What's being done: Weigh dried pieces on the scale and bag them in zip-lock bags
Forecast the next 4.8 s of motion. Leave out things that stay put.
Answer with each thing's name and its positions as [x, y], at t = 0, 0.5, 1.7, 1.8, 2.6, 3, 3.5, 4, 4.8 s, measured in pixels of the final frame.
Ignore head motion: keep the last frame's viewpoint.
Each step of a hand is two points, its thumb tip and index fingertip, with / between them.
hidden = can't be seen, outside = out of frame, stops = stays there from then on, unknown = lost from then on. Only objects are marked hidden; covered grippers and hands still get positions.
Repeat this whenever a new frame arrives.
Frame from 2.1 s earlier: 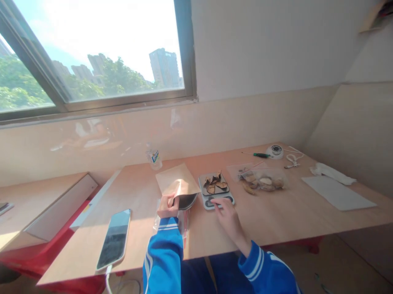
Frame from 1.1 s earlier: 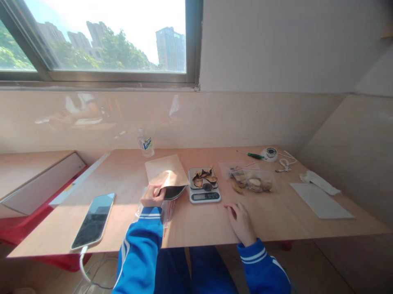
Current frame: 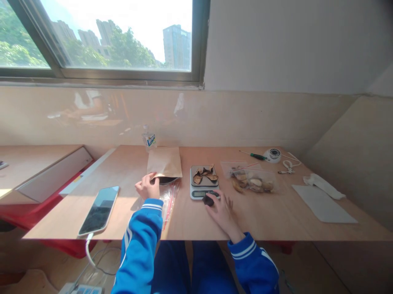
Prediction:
clear zip-lock bag: hidden hidden [186, 196] [190, 193] [181, 181] [183, 182] [184, 183] stops
dark dried peel piece: [209, 199] [209, 179] hidden hidden hidden hidden hidden hidden hidden
bunch of curled dried peel pieces: [204, 176] [204, 176] [204, 176] [204, 176] [205, 174] [206, 175] [199, 174] [186, 188] [185, 188]
left hand: [156, 176]/[154, 174] [151, 181]/[154, 174] [181, 202]/[179, 207] [186, 204]/[185, 207] [177, 188]/[178, 193] [179, 187]/[179, 192] [183, 188]/[183, 193] [178, 189]/[180, 193] [176, 189]/[179, 194]
right hand: [209, 203]/[207, 194] [209, 181]/[210, 174] [197, 210]/[195, 207] [194, 209]/[193, 209] [207, 176]/[213, 172] [212, 176]/[213, 175] [195, 173]/[196, 171] [219, 173]/[213, 169] [203, 168]/[200, 164]

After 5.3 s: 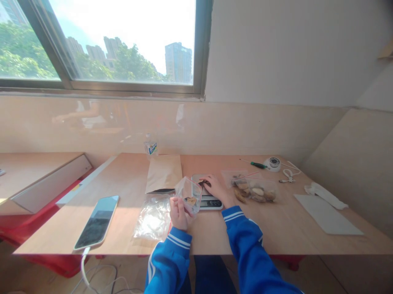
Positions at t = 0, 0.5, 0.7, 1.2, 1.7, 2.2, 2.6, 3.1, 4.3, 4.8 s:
clear zip-lock bag: [189, 195] [188, 196] [188, 196] [185, 199] [186, 198] [185, 199] [203, 207] [211, 216] stops
bunch of curled dried peel pieces: [190, 200] [190, 200] [190, 198] [187, 199] [187, 199] [185, 198] [204, 214] [213, 224] [211, 227] [210, 226]
small bunch of dark dried peel: [204, 184] [201, 182] [204, 177] [199, 188] [232, 178] hidden hidden hidden hidden hidden
left hand: [179, 199]/[182, 203] [181, 198]/[182, 202] [180, 198]/[182, 202] [177, 199]/[180, 203] [176, 199]/[179, 204] [173, 202]/[177, 204] [188, 211]/[185, 206] [200, 205]/[197, 200] [194, 202]/[194, 201] [194, 203]/[192, 205]
right hand: [205, 183]/[199, 179] [196, 181]/[194, 175] [196, 175]/[197, 171] [199, 188]/[196, 183] [224, 177]/[230, 176] [202, 206]/[205, 194] [219, 205]/[211, 197] [231, 204]/[219, 203] [232, 205]/[225, 203] [232, 205]/[228, 204]

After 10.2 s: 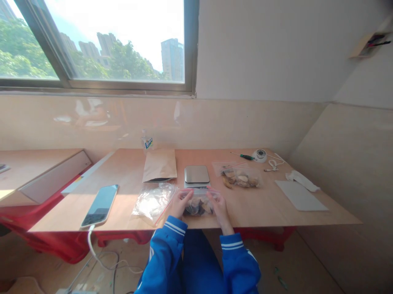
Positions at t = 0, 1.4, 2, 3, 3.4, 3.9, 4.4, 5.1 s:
clear zip-lock bag: [198, 204] [197, 204] [191, 202] [190, 202] [191, 202] [194, 200] [193, 201] [196, 202]
bunch of curled dried peel pieces: [197, 207] [196, 206] [191, 204] [189, 205] [190, 204] [193, 203] [192, 204] [196, 205]
right hand: [208, 192]/[207, 188] [204, 193]/[204, 191] [196, 190]/[196, 193] [198, 190]/[195, 195] [195, 190]/[197, 194] [202, 190]/[201, 194] [195, 193]/[196, 192] [199, 191]/[200, 196]

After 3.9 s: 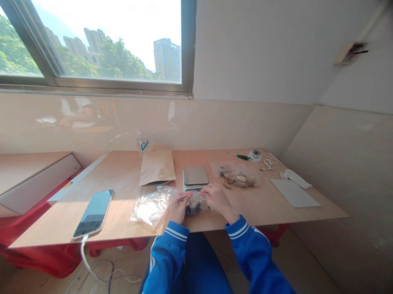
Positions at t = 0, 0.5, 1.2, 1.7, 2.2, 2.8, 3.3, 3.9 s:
clear zip-lock bag: [196, 203] [195, 204] [198, 206] [257, 187] [259, 190] stops
bunch of curled dried peel pieces: [196, 207] [194, 208] [198, 209] [256, 191] stops
tan dried peel piece: [227, 185] [227, 185] [227, 185] [227, 185] [227, 185] [203, 173] [193, 179] [193, 179]
left hand: [191, 194]/[191, 194] [192, 194]/[191, 193] [188, 193]/[192, 198] [188, 192]/[194, 200] [189, 192]/[194, 201] [189, 193]/[195, 202] [184, 192]/[189, 192] [147, 179]/[148, 175]
right hand: [202, 192]/[202, 196] [196, 196]/[197, 195] [200, 193]/[201, 198] [254, 169]/[255, 167] [241, 182]/[242, 175] [205, 174]/[204, 168] [223, 195]/[219, 193] [174, 200]/[167, 195]

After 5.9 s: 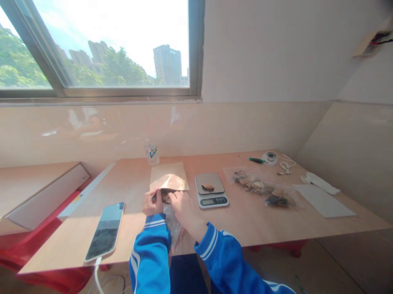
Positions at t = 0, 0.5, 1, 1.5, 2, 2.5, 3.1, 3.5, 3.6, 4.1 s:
handful of brown dried peel pieces: [168, 198] [173, 199] [208, 177] [214, 181] stops
brown dried peel piece: hidden hidden [178, 205] [178, 205] [178, 205] [178, 205] hidden hidden hidden [223, 178]
right hand: [176, 200]/[169, 197] [182, 203]/[173, 196] [213, 182]/[206, 175] [219, 181]/[216, 176] [222, 178]/[222, 176] [218, 165]/[216, 169] [177, 210]/[171, 202] [171, 215]/[164, 202] [171, 215]/[165, 205] [219, 177]/[219, 173]

